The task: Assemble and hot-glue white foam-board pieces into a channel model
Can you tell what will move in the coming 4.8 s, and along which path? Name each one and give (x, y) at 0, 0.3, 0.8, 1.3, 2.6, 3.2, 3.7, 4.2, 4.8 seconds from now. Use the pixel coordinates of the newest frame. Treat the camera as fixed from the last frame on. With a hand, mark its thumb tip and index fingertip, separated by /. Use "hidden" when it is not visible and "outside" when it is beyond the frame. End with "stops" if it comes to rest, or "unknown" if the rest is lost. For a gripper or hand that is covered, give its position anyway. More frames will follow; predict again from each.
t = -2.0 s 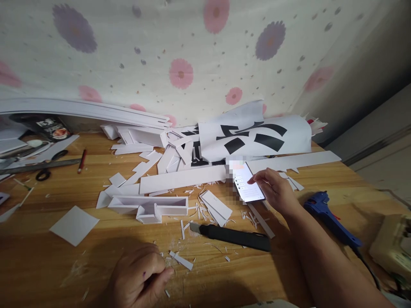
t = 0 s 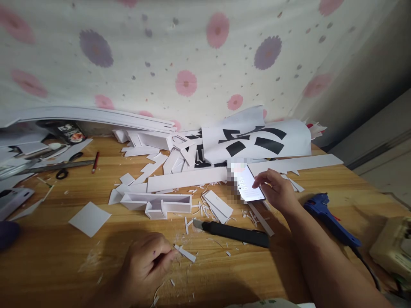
left hand: (172, 245)/(167, 264) (172, 243)/(168, 260) (169, 243)/(171, 247) (168, 244)/(171, 249) (171, 246)/(173, 248) (171, 245)/(174, 249) (171, 246)/(173, 248) (171, 246)/(174, 250) (160, 244)/(164, 244)
right hand: (265, 185)/(257, 186) (263, 183)/(257, 184) (262, 182)/(258, 183) (265, 184)/(258, 187) (267, 180)/(262, 178) (264, 183)/(259, 182) (262, 184)/(256, 183) (267, 185)/(261, 188) (269, 183)/(262, 185)

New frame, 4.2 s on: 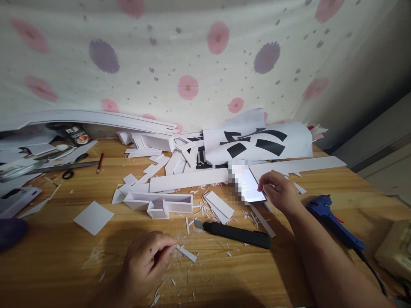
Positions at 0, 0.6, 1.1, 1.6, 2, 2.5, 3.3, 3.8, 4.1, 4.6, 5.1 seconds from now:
white foam-board channel model: (159, 203) (159, 203) (158, 205) (158, 204) (157, 203) (149, 212) (148, 212) (144, 210) (149, 214) (157, 215) (165, 198)
left hand: (171, 244)/(175, 247) (161, 241)/(165, 241) (160, 208)/(163, 188) (165, 211)/(170, 193) (163, 210)/(164, 194) (154, 217)/(156, 200) (148, 220)/(150, 199) (142, 224)/(142, 204) (148, 226)/(145, 203) (153, 226)/(157, 200) (168, 210)/(163, 207)
right hand: (268, 186)/(261, 189) (269, 183)/(262, 186) (269, 184)/(261, 184) (268, 183)/(261, 182) (267, 182)/(260, 181) (263, 181)/(259, 182) (262, 180)/(258, 181) (261, 179)/(260, 180) (235, 202)/(229, 188) (186, 218)/(182, 205) (190, 214)/(192, 201)

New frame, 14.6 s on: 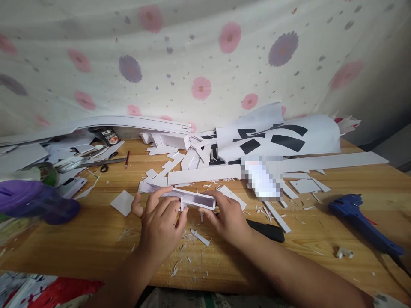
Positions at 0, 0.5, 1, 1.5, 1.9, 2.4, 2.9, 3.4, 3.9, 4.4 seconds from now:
left hand: (182, 203)/(183, 212) (182, 204)/(183, 213) (182, 204)/(183, 212) (183, 205)/(183, 213) (183, 203)/(183, 212) (181, 206)/(179, 209) (180, 211)/(178, 214) stops

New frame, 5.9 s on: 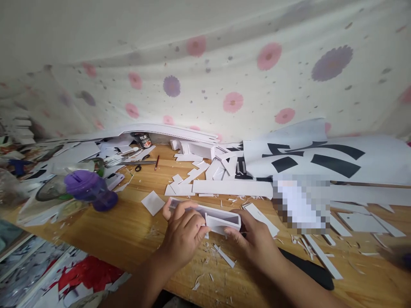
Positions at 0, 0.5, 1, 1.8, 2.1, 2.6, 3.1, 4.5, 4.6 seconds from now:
white foam-board channel model: (204, 216) (204, 215) (204, 215) (205, 214) (205, 213) (206, 206) (206, 209) (198, 211) (198, 211)
left hand: (206, 221)/(203, 229) (206, 220)/(203, 224) (207, 220)/(207, 224) (201, 217)/(209, 224) (203, 221)/(201, 231) (202, 212)/(199, 218) (196, 216)/(196, 221) (205, 236)/(206, 245) (206, 236)/(205, 244)
right hand: (225, 226)/(226, 218) (224, 227)/(225, 217) (224, 225)/(226, 219) (224, 225)/(227, 221) (225, 223)/(228, 218) (224, 231)/(224, 221) (228, 227)/(227, 218) (313, 220)/(303, 220) (312, 221)/(303, 220)

